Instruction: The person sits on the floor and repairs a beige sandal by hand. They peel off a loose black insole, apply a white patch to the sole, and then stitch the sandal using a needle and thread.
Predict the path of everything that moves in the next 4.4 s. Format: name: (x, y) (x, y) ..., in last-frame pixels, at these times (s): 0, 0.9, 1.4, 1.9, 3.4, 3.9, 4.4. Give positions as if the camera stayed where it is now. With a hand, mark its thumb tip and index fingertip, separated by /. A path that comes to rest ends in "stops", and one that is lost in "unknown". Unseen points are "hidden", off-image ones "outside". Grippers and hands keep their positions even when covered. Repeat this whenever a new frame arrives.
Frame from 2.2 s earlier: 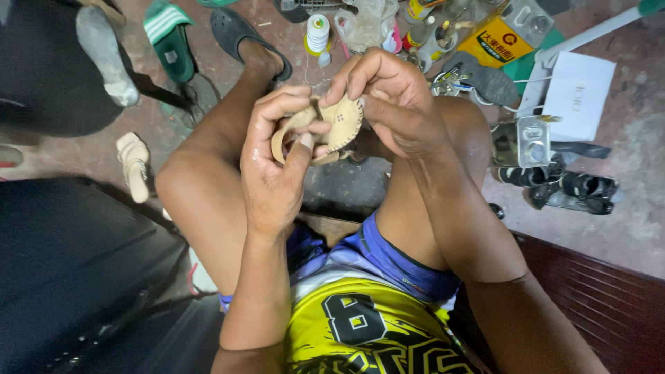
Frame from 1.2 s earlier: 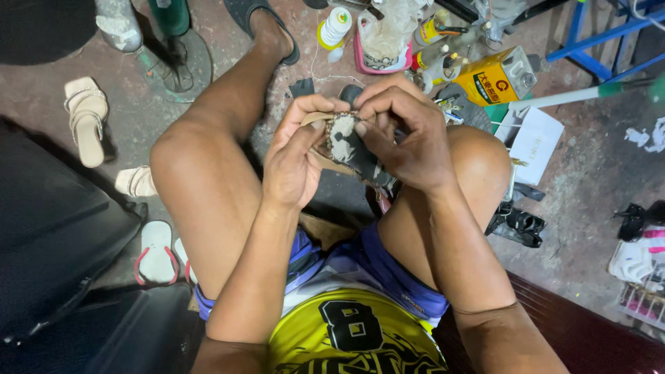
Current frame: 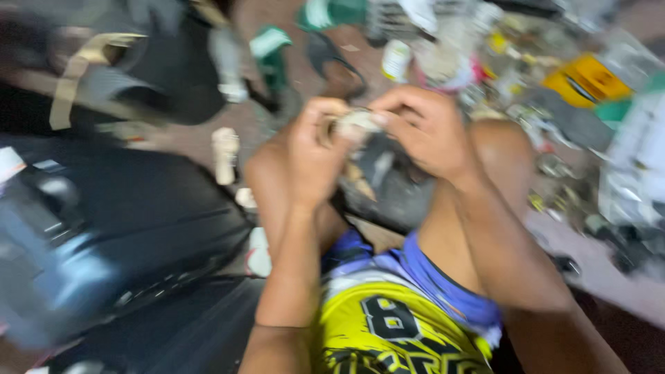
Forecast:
beige sandal with worn black sole: (366, 148) (393, 151) (437, 124) (459, 126) (435, 141) stops
left hand: (360, 123)/(348, 115) (395, 117)/(389, 110) (430, 89)/(424, 86) (460, 99)/(457, 98) (434, 116)/(432, 113) (438, 101)/(439, 99) (434, 105)/(434, 94)
right hand: (380, 120)/(374, 114) (408, 114)/(403, 100) (450, 79)/(456, 64) (496, 85)/(488, 77) (466, 106)/(465, 108) (433, 119)/(443, 114) (440, 102)/(444, 102)

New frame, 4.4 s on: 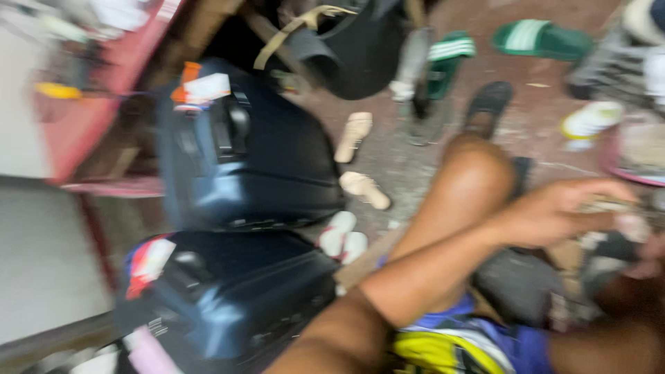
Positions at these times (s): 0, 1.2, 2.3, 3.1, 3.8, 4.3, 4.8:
beige sandal with worn black sole: (603, 255) (619, 267) (618, 273) (629, 270) (632, 269) (648, 260) (661, 257)
left hand: (641, 222)/(645, 208) (631, 235)/(627, 230) (631, 226)/(621, 244) (634, 226)/(642, 241) (632, 235)/(633, 239) (659, 234)/outside (656, 240)/(656, 230)
right hand: (641, 214)/(643, 214) outside (645, 252)/(662, 257) outside outside/(659, 251) outside/(664, 259) (660, 252)/(649, 253)

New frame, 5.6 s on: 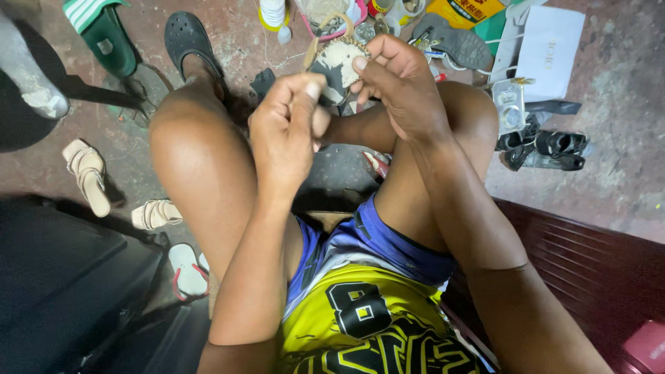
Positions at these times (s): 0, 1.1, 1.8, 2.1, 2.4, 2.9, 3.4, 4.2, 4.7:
beige sandal with worn black sole: (336, 64) (324, 85) (346, 86) (363, 94) (357, 91) (362, 73) (362, 91) (365, 86) (360, 96)
left hand: (312, 85)/(318, 91) (322, 103)/(314, 92) (318, 85)/(320, 79) (339, 108)/(340, 71) (340, 94)/(339, 83) (344, 110)/(323, 52) (346, 105)/(349, 75) (359, 122)/(357, 101) (355, 128)/(346, 117)
right hand: (359, 62)/(358, 66) (333, 94)/(336, 92) (364, 86)/(368, 92) (401, 66)/(397, 71) (407, 69)/(397, 68) (380, 88)/(380, 82) (381, 91)/(378, 88) (371, 97)/(366, 86) (363, 108)/(360, 95)

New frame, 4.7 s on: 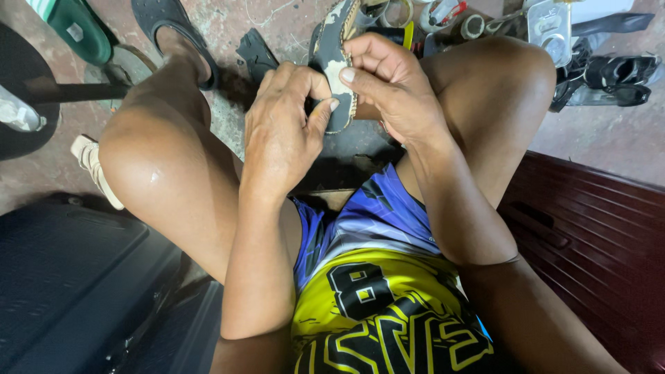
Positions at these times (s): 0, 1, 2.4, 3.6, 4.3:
beige sandal with worn black sole: (336, 60) (348, 45) (323, 34) (323, 33) (316, 39)
left hand: (332, 105)/(318, 94) (311, 90)/(324, 86) (275, 66)/(284, 78) (247, 63)/(271, 86) (271, 69)/(281, 85)
right hand: (343, 75)/(338, 58) (382, 37)/(378, 14) (307, 81)/(329, 9) (308, 84)/(333, 9) (312, 88)/(327, 14)

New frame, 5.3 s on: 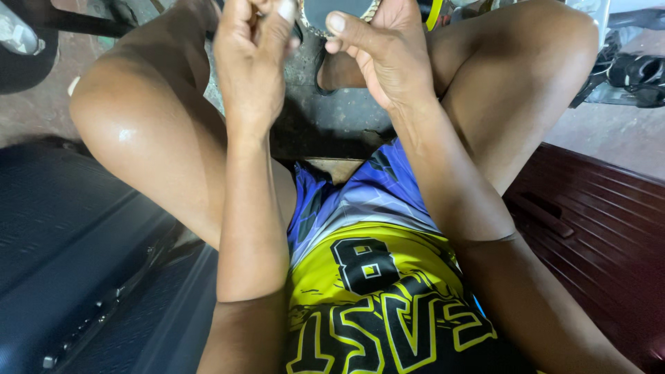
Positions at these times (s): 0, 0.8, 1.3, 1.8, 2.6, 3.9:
beige sandal with worn black sole: (339, 10) outside outside outside outside outside
left hand: outside/(285, 23) (307, 11)/(320, 36) (309, 16)/(319, 22) outside/(290, 14) (307, 19)/(311, 28) (295, 13)/(314, 32)
right hand: (334, 21)/outside (340, 11)/outside (332, 1)/outside (319, 0)/outside (332, 7)/outside (324, 10)/outside

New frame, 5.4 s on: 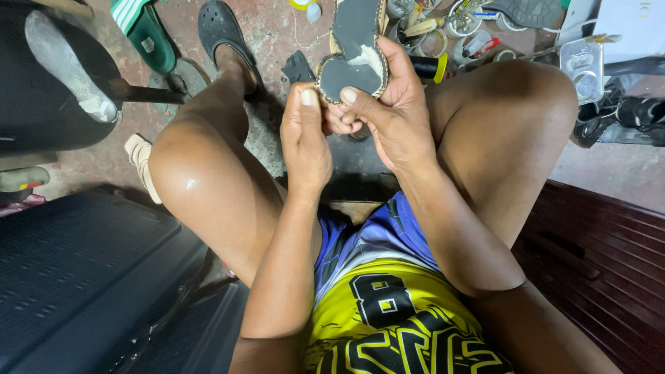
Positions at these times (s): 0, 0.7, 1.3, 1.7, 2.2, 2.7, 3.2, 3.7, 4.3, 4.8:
beige sandal with worn black sole: (354, 50) (355, 51) (348, 44) (340, 53) (312, 75) (281, 47) (236, 61) (286, 58) (337, 48) (354, 38)
left hand: (315, 92)/(334, 98) (339, 98)/(339, 105) (329, 94)/(334, 98) (329, 94)/(329, 95) (330, 79)/(333, 85) (277, 117)/(283, 102) (266, 117)/(269, 112) (297, 117)/(301, 105) (339, 93)/(342, 89) (343, 84)/(354, 78)
right hand: (345, 93)/(364, 38) (356, 86)/(365, 35) (346, 90)/(354, 40) (341, 93)/(346, 41) (325, 90)/(318, 77) (301, 83)/(304, 38) (246, 101)/(243, 52) (293, 97)/(296, 43) (343, 71)/(346, 30) (356, 66)/(367, 28)

